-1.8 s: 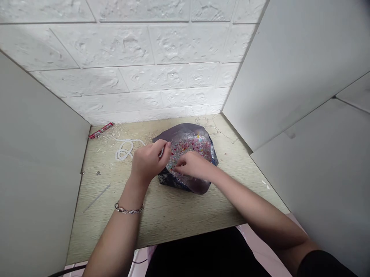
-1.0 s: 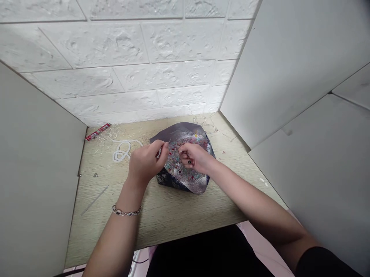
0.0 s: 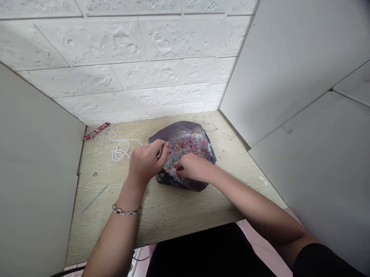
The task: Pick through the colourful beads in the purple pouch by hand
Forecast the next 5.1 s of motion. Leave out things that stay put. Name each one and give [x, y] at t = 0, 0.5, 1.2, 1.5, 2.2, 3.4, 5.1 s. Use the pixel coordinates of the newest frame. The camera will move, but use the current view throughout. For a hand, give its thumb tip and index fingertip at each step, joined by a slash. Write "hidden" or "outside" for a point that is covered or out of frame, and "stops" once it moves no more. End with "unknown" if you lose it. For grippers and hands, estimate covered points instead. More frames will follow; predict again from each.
left hand: [166, 146]/[163, 151] [167, 146]/[163, 151] [166, 146]/[163, 151] [166, 147]/[163, 152] [166, 147]/[163, 152] [166, 147]/[163, 152] [155, 137]/[157, 144]
right hand: [180, 172]/[179, 175] [177, 174]/[177, 174] [188, 142]/[187, 144] [186, 137]/[189, 146] [178, 153]/[179, 154] [180, 142]/[180, 144] [181, 132]/[183, 144]

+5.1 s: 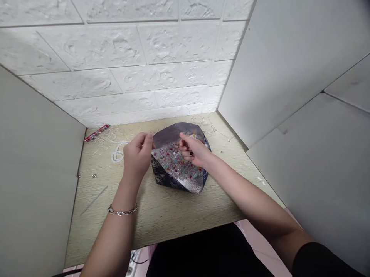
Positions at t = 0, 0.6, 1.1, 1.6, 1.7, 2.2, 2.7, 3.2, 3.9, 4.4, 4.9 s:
left hand: [154, 139]/[156, 146] [151, 141]/[148, 153] [149, 143]/[147, 156] [149, 146]/[145, 158] [149, 145]/[145, 157] [151, 146]/[147, 157] stops
right hand: [180, 134]/[181, 145] [168, 154]/[167, 155] [163, 161]/[162, 164] [174, 147]/[172, 149] [169, 149]/[167, 151] [164, 154]/[165, 156] [169, 132]/[171, 136] [171, 147]/[170, 149] [165, 143]/[164, 146] [168, 135]/[173, 140] [164, 152]/[163, 155]

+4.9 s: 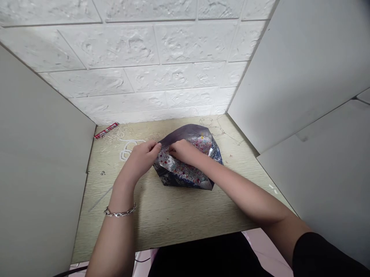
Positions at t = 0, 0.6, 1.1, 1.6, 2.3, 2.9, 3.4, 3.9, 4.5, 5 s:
left hand: [161, 146]/[155, 156] [161, 146]/[154, 156] [161, 146]/[155, 156] [161, 146]/[156, 156] [160, 146]/[158, 155] [161, 147]/[158, 155] [163, 148]/[162, 154] [163, 148]/[161, 154] [170, 148]/[167, 153] [170, 148]/[164, 157]
right hand: [171, 153]/[171, 155] [171, 144]/[170, 147] [185, 129]/[187, 134] [193, 150]/[192, 154] [197, 148]/[187, 151] [203, 148]/[188, 154] [203, 145]/[189, 142] [209, 151]/[205, 152] [204, 143]/[199, 143] [209, 151]/[204, 151]

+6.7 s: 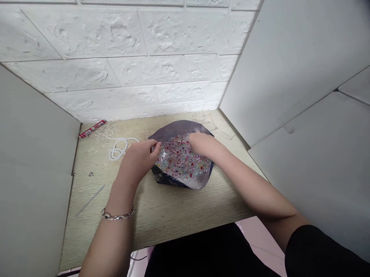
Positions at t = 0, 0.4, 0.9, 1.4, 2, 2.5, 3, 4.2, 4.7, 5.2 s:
left hand: [161, 145]/[158, 154] [161, 145]/[157, 154] [159, 145]/[159, 147] [160, 145]/[159, 149] [160, 145]/[158, 153] [158, 147]/[161, 149] [158, 145]/[162, 145] [154, 148]/[160, 139] stops
right hand: [198, 146]/[191, 146] [186, 151]/[188, 153] [182, 133]/[184, 138] [181, 150]/[179, 155] [190, 170]/[195, 177] [204, 144]/[199, 145] unknown

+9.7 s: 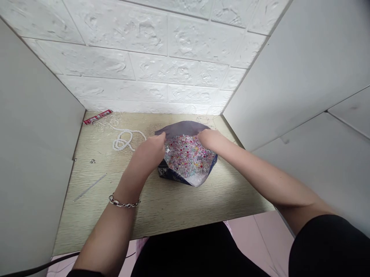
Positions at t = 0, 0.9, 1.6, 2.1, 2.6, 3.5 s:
left hand: [164, 142]/[165, 137] [163, 142]/[166, 137] [164, 142]/[166, 138] [164, 143]/[166, 138] [165, 142]/[168, 135] [202, 125]/[198, 124]
right hand: [205, 143]/[201, 144] [192, 141]/[193, 145] [189, 139]/[198, 143] [207, 146]/[203, 146] [208, 146]/[204, 146] [218, 131]/[216, 133]

